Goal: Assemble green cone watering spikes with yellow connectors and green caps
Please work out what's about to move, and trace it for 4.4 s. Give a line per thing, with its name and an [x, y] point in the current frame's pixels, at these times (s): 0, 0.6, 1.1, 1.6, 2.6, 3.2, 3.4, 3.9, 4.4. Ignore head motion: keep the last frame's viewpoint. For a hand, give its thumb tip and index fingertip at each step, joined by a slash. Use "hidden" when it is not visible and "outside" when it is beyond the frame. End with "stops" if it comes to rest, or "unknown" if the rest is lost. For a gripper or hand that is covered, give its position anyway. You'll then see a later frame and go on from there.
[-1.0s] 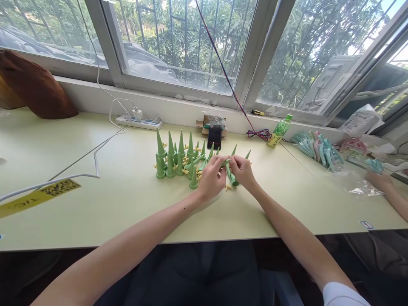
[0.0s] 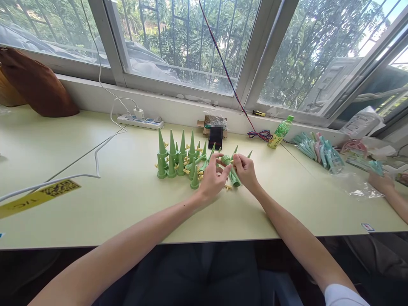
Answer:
green cone watering spike with yellow connector: [226, 161] [225, 160] [224, 161] [225, 164] [224, 154] [223, 154] [225, 154] [228, 151] [223, 158]
left hand: [233, 166]/[226, 157] [225, 166]/[227, 156] [218, 155]/[220, 160] [223, 157]/[221, 160] [227, 159]/[224, 155] [226, 157]/[223, 154] [228, 160]/[226, 154] [226, 157]/[226, 154] [221, 153]/[219, 161]

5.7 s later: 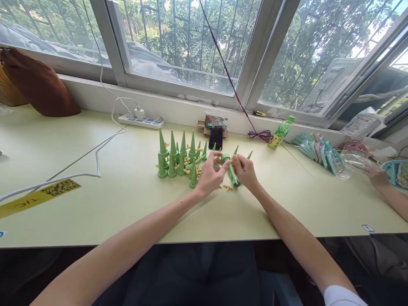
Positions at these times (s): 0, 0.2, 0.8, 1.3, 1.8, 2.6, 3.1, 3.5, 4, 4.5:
left hand: [231, 161]/[224, 158] [233, 164]/[225, 157] [221, 155]/[222, 163] [217, 152]/[218, 169] [222, 155]/[224, 167] stops

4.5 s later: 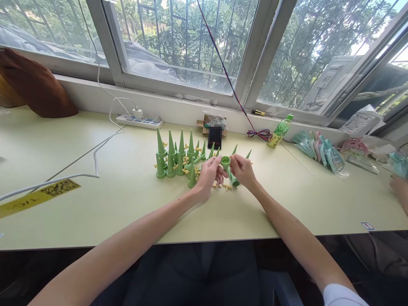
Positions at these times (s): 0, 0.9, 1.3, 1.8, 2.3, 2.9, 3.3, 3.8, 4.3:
left hand: [223, 156]/[221, 166] [223, 156]/[221, 166] [223, 156]/[221, 166] [225, 157]/[222, 166] [225, 157]/[222, 165] [226, 157]/[222, 162] [228, 158]/[222, 160] [230, 160]/[223, 158] [231, 160]/[223, 157]

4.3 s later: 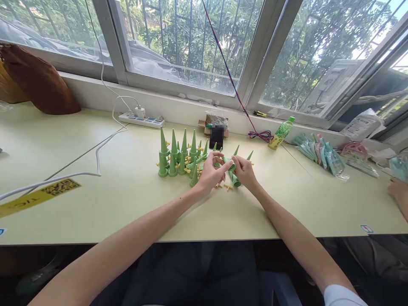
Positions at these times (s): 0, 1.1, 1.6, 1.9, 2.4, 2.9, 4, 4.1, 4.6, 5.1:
left hand: [233, 161]/[224, 158] [233, 161]/[225, 157] [235, 164]/[226, 155] [236, 165]/[230, 154] [235, 168]/[232, 154] [232, 168]/[233, 155] [236, 162]/[228, 165] stops

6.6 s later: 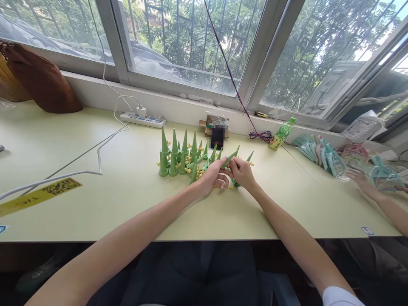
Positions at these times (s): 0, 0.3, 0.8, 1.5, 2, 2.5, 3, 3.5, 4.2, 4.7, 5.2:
green cone watering spike with yellow connector: [229, 159] [229, 161] [227, 163] [227, 169] [227, 165] [225, 164] [225, 165] [228, 164] [229, 160] [226, 165] [228, 169]
left hand: [229, 157]/[231, 166] [228, 158]/[229, 167] [229, 160]/[224, 167] [229, 163]/[224, 161] [229, 159]/[224, 157] [230, 157]/[223, 158] [230, 159]/[226, 158] [233, 165]/[235, 155] [228, 170]/[235, 162] [231, 167]/[234, 161] [233, 161]/[226, 160]

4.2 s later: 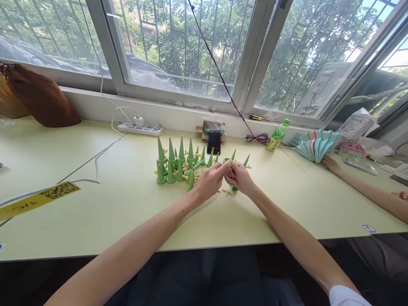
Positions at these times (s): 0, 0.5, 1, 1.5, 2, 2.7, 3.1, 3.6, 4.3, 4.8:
green cone watering spike with yellow connector: [226, 164] [224, 170] [226, 173] [224, 174] [225, 173] [224, 175] [222, 177] [222, 177] [222, 180] [221, 189]
left hand: [226, 175]/[232, 166] [229, 172]/[231, 165] [230, 165]/[223, 165] [228, 164]/[222, 165] [227, 166]/[225, 165] [228, 164]/[227, 163] [228, 164]/[227, 167] [228, 164]/[226, 169] [226, 170]/[225, 170] [221, 177]/[222, 179]
right hand: [228, 159]/[235, 173] [227, 160]/[234, 173] [227, 161]/[232, 174] [226, 163]/[232, 174] [227, 162]/[232, 175] [224, 165]/[230, 177] [223, 166]/[230, 178] [223, 166]/[233, 177] [231, 158]/[232, 173] [228, 160]/[230, 174]

